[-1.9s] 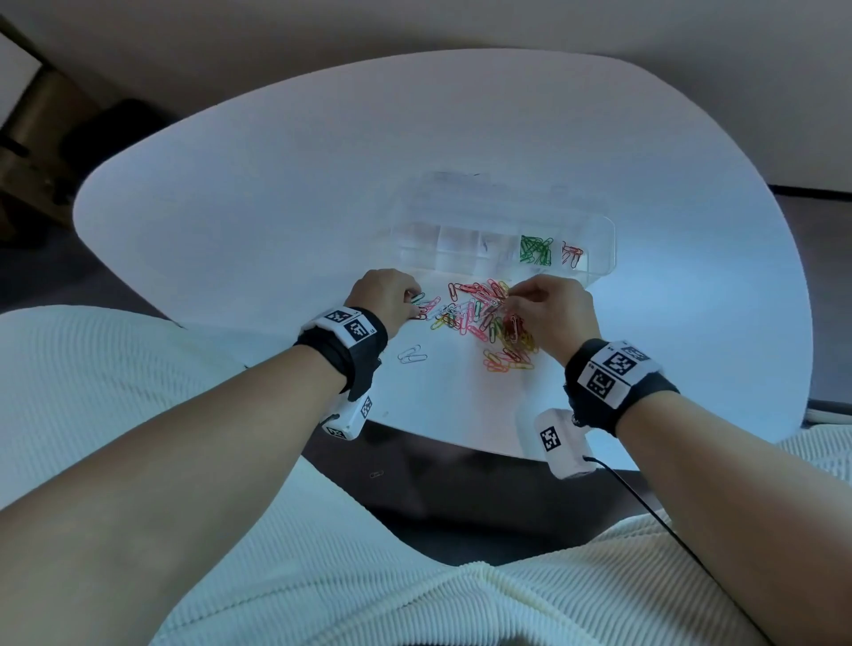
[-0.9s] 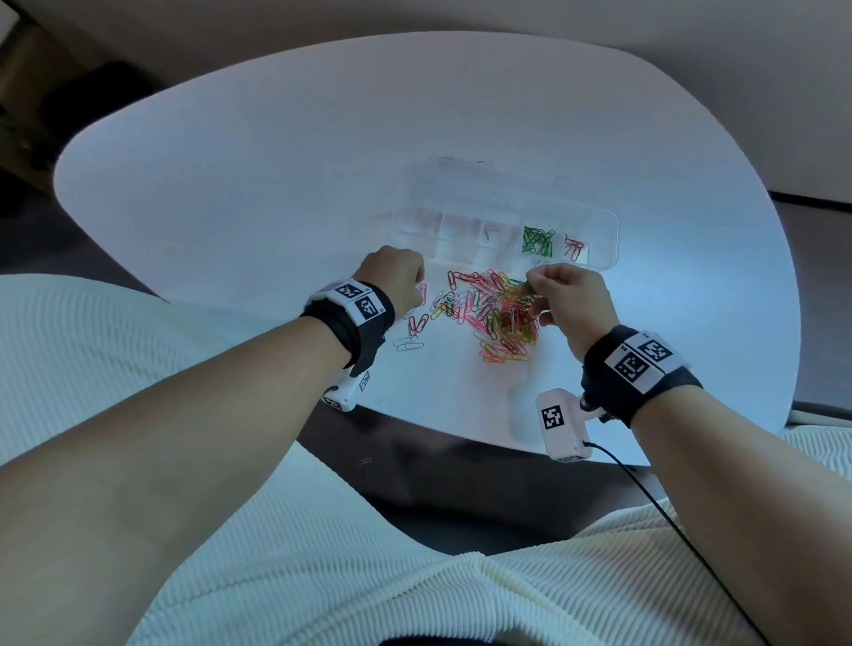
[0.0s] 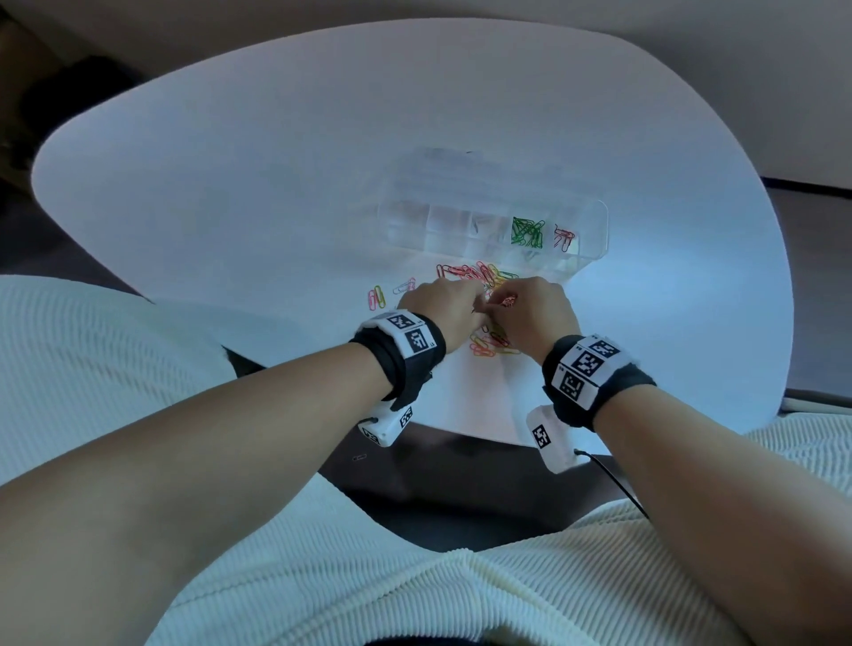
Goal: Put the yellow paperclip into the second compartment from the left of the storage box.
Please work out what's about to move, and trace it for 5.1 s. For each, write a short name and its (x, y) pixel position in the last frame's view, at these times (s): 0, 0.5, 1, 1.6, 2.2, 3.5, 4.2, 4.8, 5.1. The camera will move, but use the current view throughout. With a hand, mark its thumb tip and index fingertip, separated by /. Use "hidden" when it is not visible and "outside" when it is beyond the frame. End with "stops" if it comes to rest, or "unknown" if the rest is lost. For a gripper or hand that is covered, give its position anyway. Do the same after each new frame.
left hand: (492, 312)/(481, 309) (475, 302)/(476, 296) (457, 301)/(454, 308) (467, 253)/(459, 254) (491, 224)/(504, 235) (486, 218)/(497, 223) (476, 280)/(475, 284) (465, 289)/(473, 291) (460, 288)/(470, 277)
right hand: (482, 303)/(487, 309) (507, 282)/(509, 286) (509, 278)/(511, 280) (541, 274)/(551, 267) (580, 215)/(581, 205) (536, 237)/(518, 244) (526, 281)/(508, 272) (523, 283)/(518, 286) (528, 284)/(526, 291)

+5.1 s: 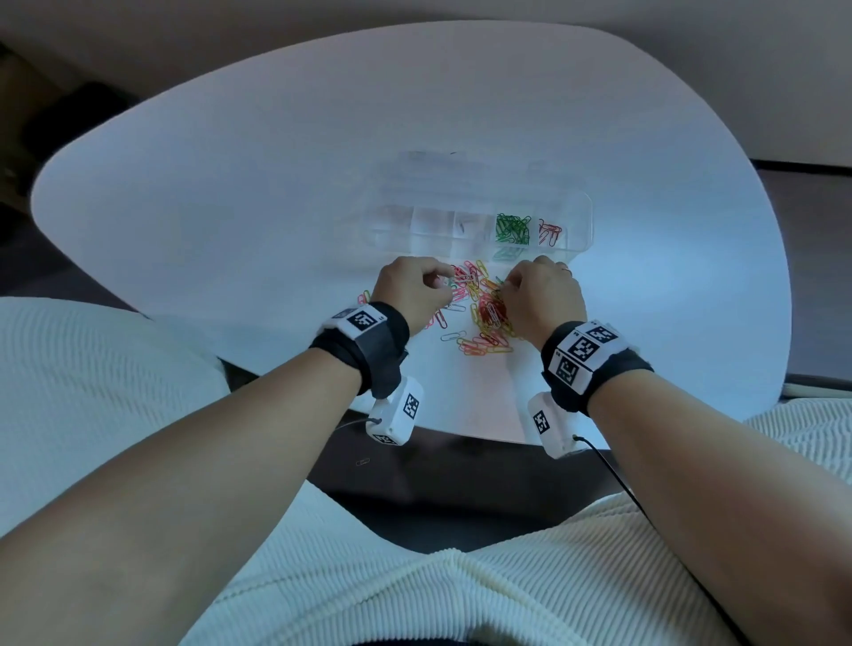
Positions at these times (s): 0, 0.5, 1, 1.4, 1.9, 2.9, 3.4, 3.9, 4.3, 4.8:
bunch of green paperclips: hidden (517, 283) hidden hidden hidden hidden (501, 273) (511, 261) (509, 265) (521, 252)
left hand: (445, 289)/(456, 277) (410, 277)/(414, 275) (418, 271)/(421, 274) (446, 293)/(452, 287) (437, 289)/(440, 288) (428, 302)/(434, 299) (433, 315)/(424, 311) (436, 322)/(423, 323) (446, 330)/(421, 322) (443, 286)/(433, 296)
right hand: (515, 280)/(514, 288) (532, 285)/(524, 283) (537, 259)/(543, 284) (512, 294)/(511, 292) (511, 293)/(517, 295) (501, 299)/(508, 302) (511, 279)/(513, 288) (517, 266)/(521, 276) (517, 270)/(521, 279) (545, 254)/(572, 259)

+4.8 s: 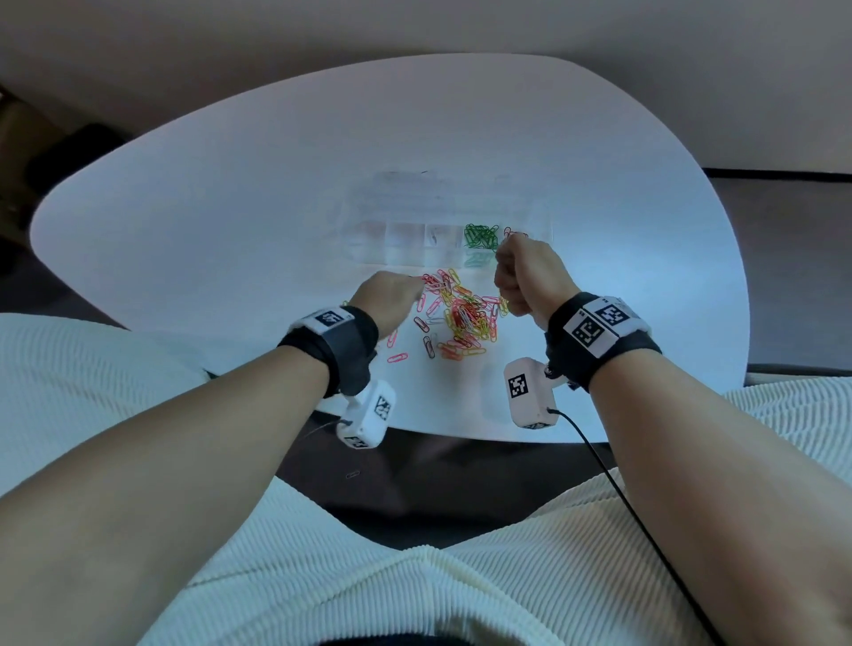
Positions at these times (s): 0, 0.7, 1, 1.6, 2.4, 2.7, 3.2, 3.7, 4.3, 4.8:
bunch of green paperclips: (484, 256) (499, 238) (506, 231) hidden hidden hidden hidden hidden hidden hidden
left hand: (414, 291)/(402, 299) (447, 233)/(447, 236) (461, 208)/(468, 225) (489, 175)/(467, 212) (362, 270)/(378, 264) (343, 311)/(350, 306) (344, 307)/(348, 297) (341, 300)/(343, 288) (342, 286)/(342, 279) (348, 304)/(352, 294)
right hand: (505, 256)/(527, 259) (515, 216)/(519, 220) (516, 190)/(509, 201) (547, 176)/(536, 186) (523, 276)/(505, 276) (503, 301)/(504, 301) (497, 301)/(503, 290) (514, 302)/(509, 308) (508, 298)/(494, 296) (503, 285)/(481, 281)

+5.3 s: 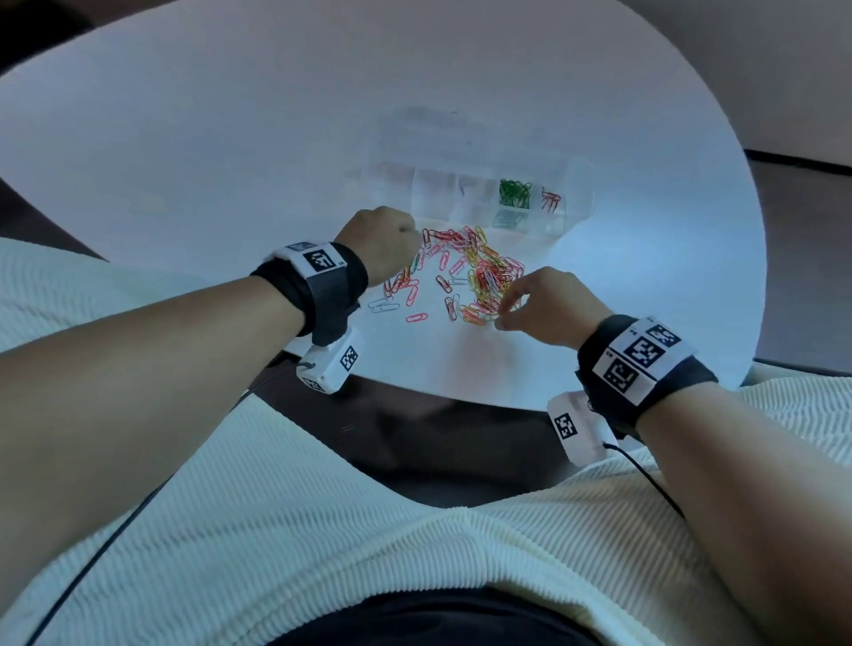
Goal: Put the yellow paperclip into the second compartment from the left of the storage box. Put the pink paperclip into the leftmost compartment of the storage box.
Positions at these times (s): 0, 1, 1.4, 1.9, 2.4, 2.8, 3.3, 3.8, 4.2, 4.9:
bunch of yellow paperclips: hidden hidden hidden hidden (399, 208) (380, 197) (385, 180) (423, 168) (433, 179) (433, 179)
bunch of yellow paperclips: hidden hidden hidden hidden (540, 249) (504, 186) (468, 173) hidden hidden hidden
left hand: (410, 237)/(403, 254) (397, 255)/(396, 261) (400, 264)/(407, 259) (415, 227)/(413, 241) (401, 203)/(415, 187) (389, 140)/(411, 161) (375, 100)/(410, 143) (372, 76)/(408, 152) (418, 154)/(432, 155) (429, 310)/(427, 298)
right hand: (494, 320)/(503, 320) (499, 288)/(509, 303) (495, 291)/(509, 305) (501, 260)/(505, 272) (526, 228)/(547, 233) (490, 171)/(502, 164) (477, 108)/(453, 160) (509, 110)/(474, 155) (558, 127)/(531, 130) (472, 317)/(484, 312)

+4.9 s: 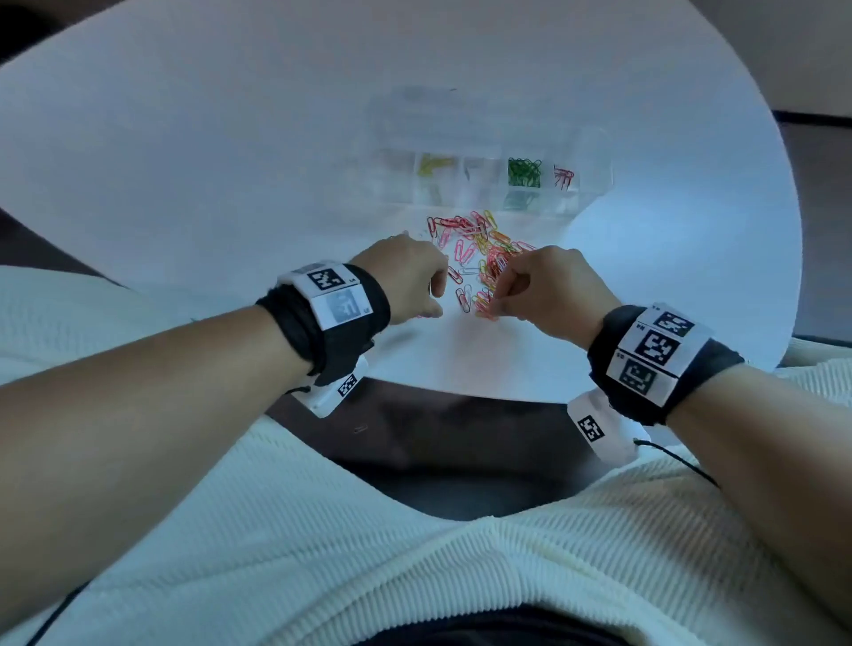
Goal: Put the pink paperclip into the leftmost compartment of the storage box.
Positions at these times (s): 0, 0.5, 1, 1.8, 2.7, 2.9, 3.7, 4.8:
bunch of pink paperclips: hidden hidden hidden hidden hidden (435, 258) (371, 154) (355, 150)
left hand: (441, 305)/(438, 293) (425, 318)/(437, 312) (403, 250)/(425, 242) (426, 289)/(414, 290) (428, 281)/(428, 280) (440, 254)/(426, 242) (383, 147)/(377, 136) (348, 81)/(369, 124)
right hand: (487, 310)/(500, 304) (483, 309)/(488, 304) (494, 293)/(476, 292) (474, 291)/(480, 283) (494, 244)/(497, 241) (505, 237)/(518, 238) (468, 210)/(476, 227) (390, 78)/(406, 125)

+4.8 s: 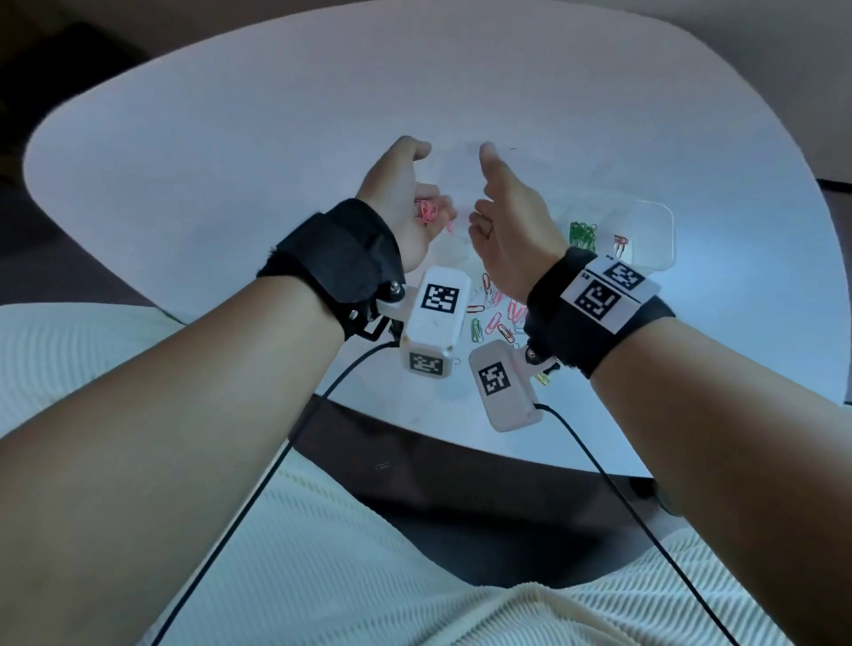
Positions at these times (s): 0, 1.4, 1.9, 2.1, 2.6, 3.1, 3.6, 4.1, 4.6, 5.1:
bunch of pink paperclips: (426, 210) (459, 222) stops
left hand: (433, 151)/(442, 186) (441, 335)/(453, 332) (439, 339)/(449, 339) (449, 334)/(454, 335) (457, 320)/(468, 319) (448, 332)/(454, 323) (446, 327)/(454, 321) (444, 326)/(446, 324) (460, 327)/(444, 325) (567, 277)/(547, 299)
right hand: (476, 153)/(475, 188) (480, 306)/(470, 301) (481, 328)/(504, 318) (482, 336)/(514, 330) (558, 317)/(557, 318) (503, 361)/(522, 371) (500, 364)/(527, 348) (509, 364)/(534, 359) (539, 317)/(543, 336) (685, 268)/(719, 260)

